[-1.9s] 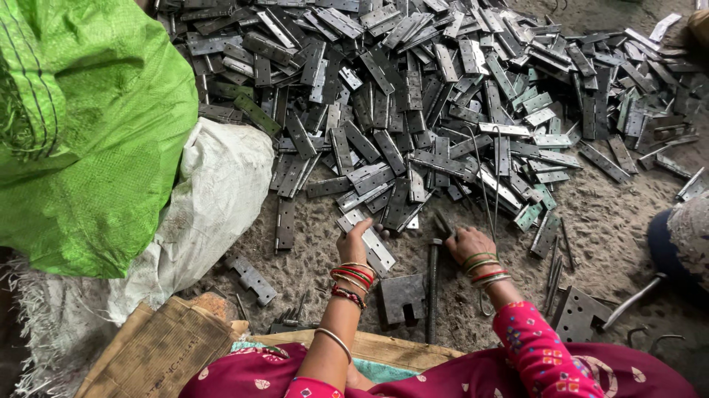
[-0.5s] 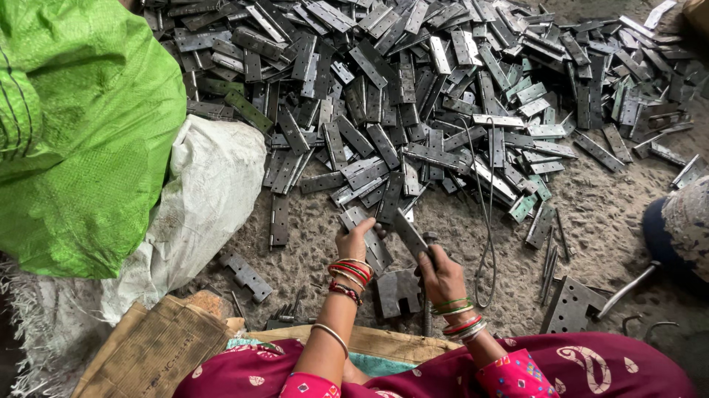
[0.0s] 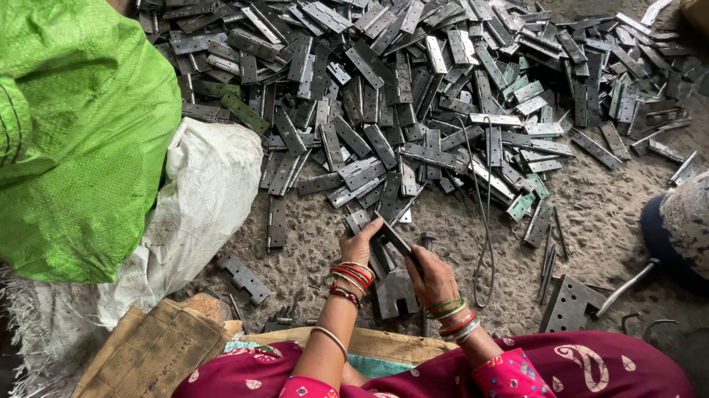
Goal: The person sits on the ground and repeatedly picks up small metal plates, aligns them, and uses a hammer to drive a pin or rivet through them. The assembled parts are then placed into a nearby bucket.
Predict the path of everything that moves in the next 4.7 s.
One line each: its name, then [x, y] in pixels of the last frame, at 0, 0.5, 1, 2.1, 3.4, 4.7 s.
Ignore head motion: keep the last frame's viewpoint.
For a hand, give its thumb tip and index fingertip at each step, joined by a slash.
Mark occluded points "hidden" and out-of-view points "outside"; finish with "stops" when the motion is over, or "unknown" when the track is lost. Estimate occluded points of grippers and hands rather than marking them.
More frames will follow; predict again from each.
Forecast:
stack of steel hinges: [370, 242] [370, 239] [371, 239] [377, 240] [401, 240] [405, 247]
large steel bolt hammer: [425, 287] [425, 287] [425, 287] [425, 287] [422, 275] [424, 255]
left hand: [377, 221]/[373, 220] [376, 219]/[372, 219] [376, 222]/[373, 221] [383, 227]/[380, 226] [417, 245]/[403, 235] [418, 252]/[407, 241]
right hand: [407, 259]/[411, 246] [398, 268]/[401, 247] [406, 255]/[399, 250] [426, 239]/[422, 240] [414, 294]/[427, 282] [440, 283]/[438, 275]

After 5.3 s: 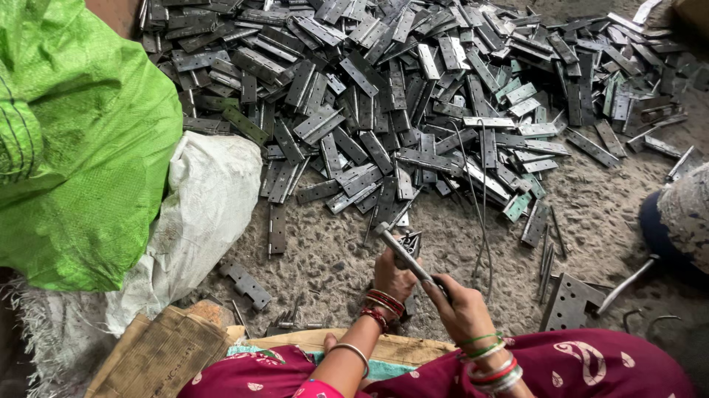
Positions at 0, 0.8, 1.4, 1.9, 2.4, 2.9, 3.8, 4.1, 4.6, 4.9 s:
large steel bolt hammer: [410, 261] [419, 255] [427, 249] [436, 239] [444, 236] [427, 249] [426, 246] [426, 246] [433, 245] [447, 232]
left hand: [422, 257]/[411, 247] [421, 253]/[411, 241] [419, 256]/[411, 244] [412, 254]/[405, 242] stops
right hand: [430, 289]/[430, 279] [437, 282]/[442, 272] [439, 277]/[441, 265] [446, 278]/[445, 270] [451, 273]/[449, 264] [434, 276]/[436, 271] [431, 277]/[434, 276] [428, 276]/[432, 276] [436, 271]/[434, 275] [447, 273]/[448, 262]

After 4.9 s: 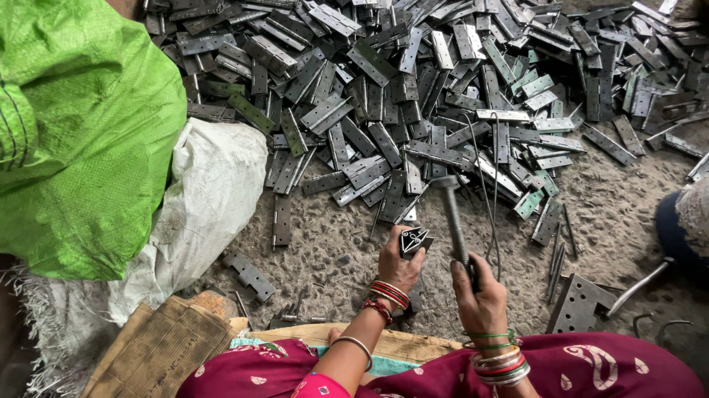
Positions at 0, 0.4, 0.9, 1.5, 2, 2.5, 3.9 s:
stack of steel hinges: [413, 241] [415, 244] [413, 249] [414, 249] [415, 248] [418, 253] [425, 260]
large steel bolt hammer: [455, 229] [459, 230] [431, 242] [463, 227] [463, 230] [447, 247] [480, 257]
left hand: [422, 247]/[411, 233] [423, 246]/[412, 232] [424, 251]/[414, 237] [425, 249]/[416, 238] [426, 247]/[417, 237] [430, 254]/[422, 244] [432, 263]/[422, 248]
right hand: [454, 270]/[456, 259] [463, 270]/[460, 261] [439, 279]/[448, 277] [463, 267]/[460, 266] [465, 273]/[468, 261] [456, 288]/[458, 275] [473, 300]/[476, 285]

